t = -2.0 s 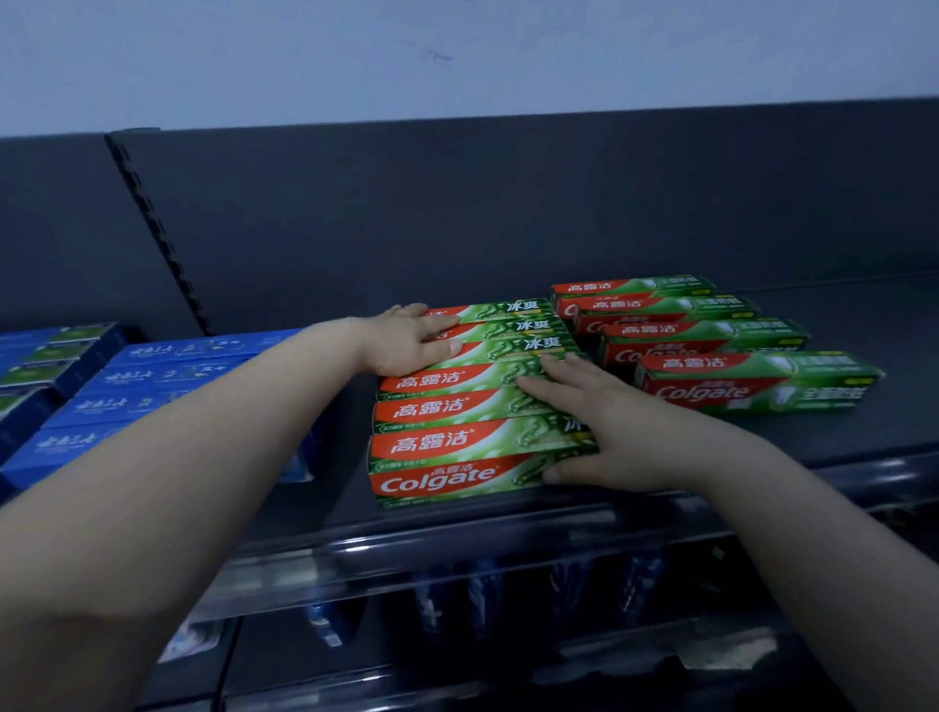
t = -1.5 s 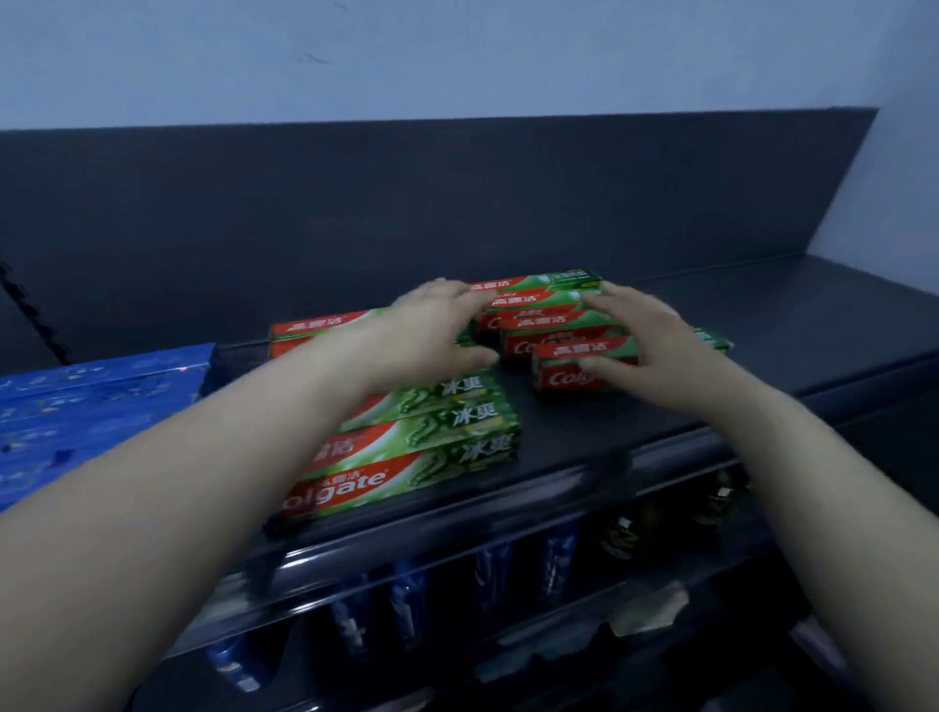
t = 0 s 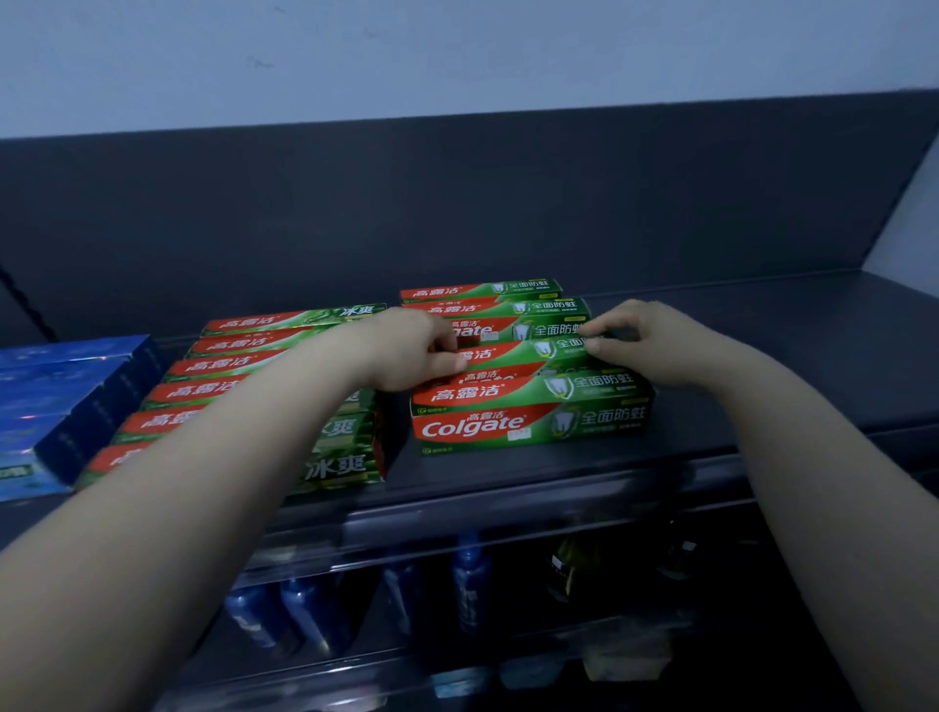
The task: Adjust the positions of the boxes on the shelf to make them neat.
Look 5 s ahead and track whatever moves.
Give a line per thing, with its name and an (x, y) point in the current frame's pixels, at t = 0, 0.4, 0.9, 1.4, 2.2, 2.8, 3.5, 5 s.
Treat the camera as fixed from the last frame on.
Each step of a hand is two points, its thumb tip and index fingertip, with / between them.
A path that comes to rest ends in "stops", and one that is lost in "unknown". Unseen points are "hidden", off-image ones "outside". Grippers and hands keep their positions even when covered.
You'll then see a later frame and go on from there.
green and red Colgate toothpaste box: (496, 317) (496, 317) (502, 324) (509, 336) (509, 343) stops
green and red Colgate toothpaste box: (481, 291) (481, 291) (481, 291) (481, 291) (481, 291) (490, 306) (502, 323) (492, 326)
left hand: (475, 364)/(463, 345) (485, 432)/(486, 349) (452, 316)/(444, 295) (443, 343)/(451, 313) (486, 401)/(468, 329) (431, 312)/(415, 294) (459, 316)/(436, 304) (467, 333)/(440, 278)
right hand: (577, 346)/(573, 325) (602, 426)/(596, 338) (562, 313)/(558, 286) (578, 336)/(567, 311) (592, 409)/(575, 304) (540, 299)/(536, 274) (568, 288)/(565, 289) (511, 332)/(517, 277)

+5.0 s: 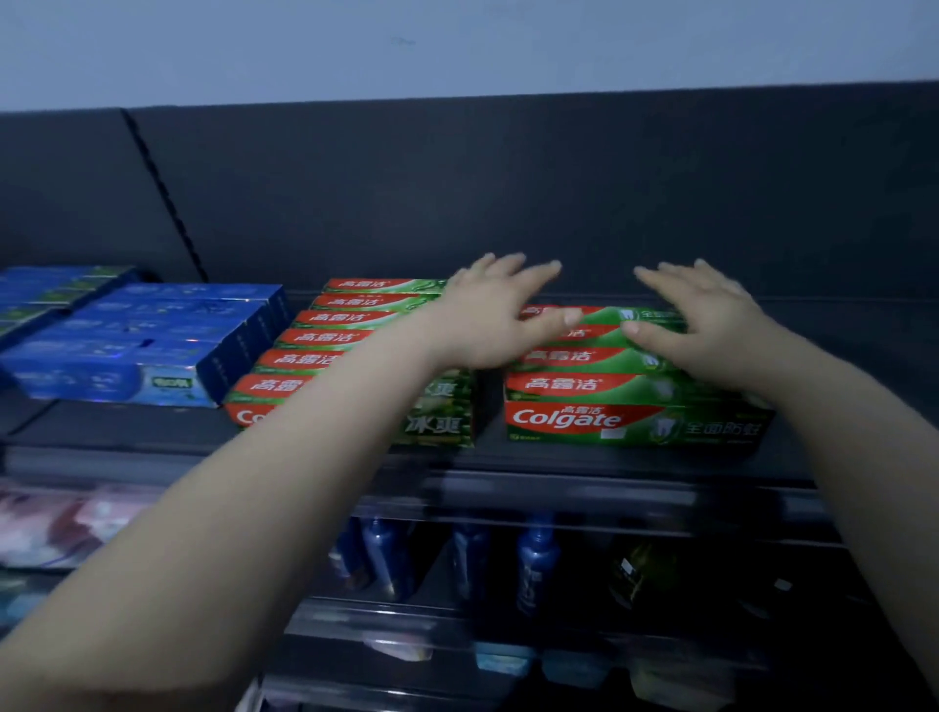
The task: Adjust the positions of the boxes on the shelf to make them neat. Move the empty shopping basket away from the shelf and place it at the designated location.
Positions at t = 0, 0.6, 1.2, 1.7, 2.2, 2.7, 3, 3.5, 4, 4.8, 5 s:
left hand: (578, 315)/(555, 258) (343, 427)/(345, 346) (108, 380)/(71, 319) (24, 373)/(2, 315) outside (88, 449)/(141, 384) outside unknown
right hand: (622, 322)/(634, 266) (385, 414)/(404, 345) (155, 400)/(166, 332) (156, 368)/(166, 319) (21, 318)/(32, 235) (166, 629)/(252, 528) unknown

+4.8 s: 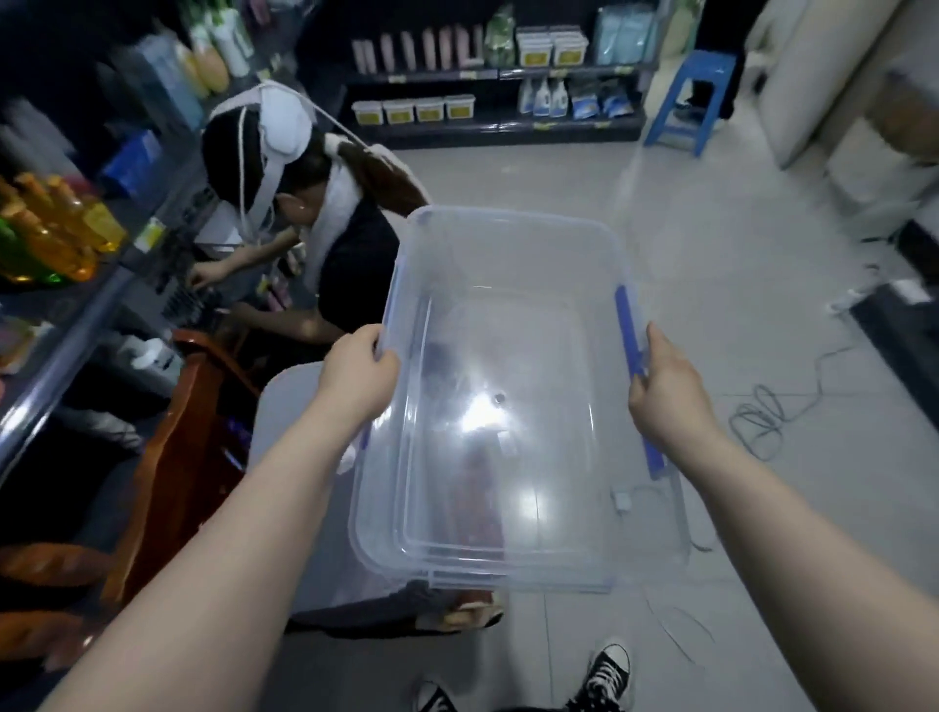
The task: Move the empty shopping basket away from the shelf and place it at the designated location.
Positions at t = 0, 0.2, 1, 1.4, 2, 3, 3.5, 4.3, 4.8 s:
clear plastic bin with blue handles: (512, 404) (643, 376) (778, 231) (756, 155) (827, 94) (846, 17) outside outside outside
left hand: (383, 349)/(395, 343) (517, 314)/(518, 316) (676, 189)/(680, 193) (680, 114)/(676, 104) (766, 57)/(768, 49) outside outside outside outside
right hand: (645, 373)/(652, 325) (773, 363)/(775, 339) (889, 230)/(902, 201) (859, 157)/(876, 133) (926, 91)/outside (923, 10)/outside outside outside outside

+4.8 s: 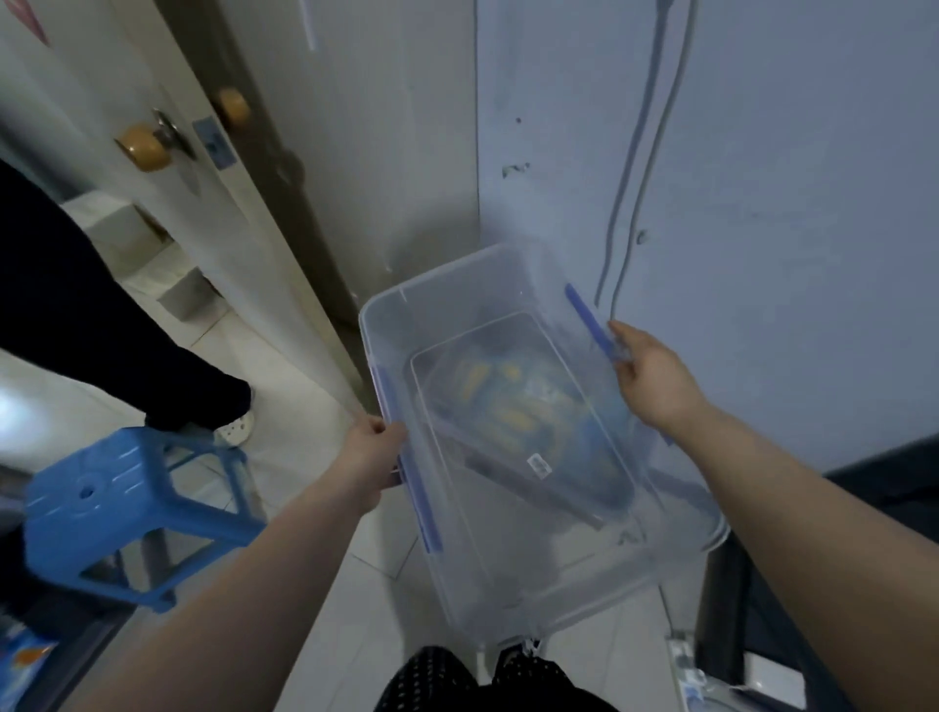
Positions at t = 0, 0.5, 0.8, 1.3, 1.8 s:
clear plastic bin with blue handles: (525, 437) (512, 364) (530, 351) (526, 357) (538, 363)
left hand: (404, 430)/(402, 437) (454, 404)/(449, 405) (482, 398)/(468, 402) (464, 396)/(465, 405) (483, 408)/(487, 429)
right hand: (622, 363)/(616, 323) (626, 388)/(644, 343) (646, 431)/(676, 382) (652, 439)/(664, 392) (648, 437)/(672, 393)

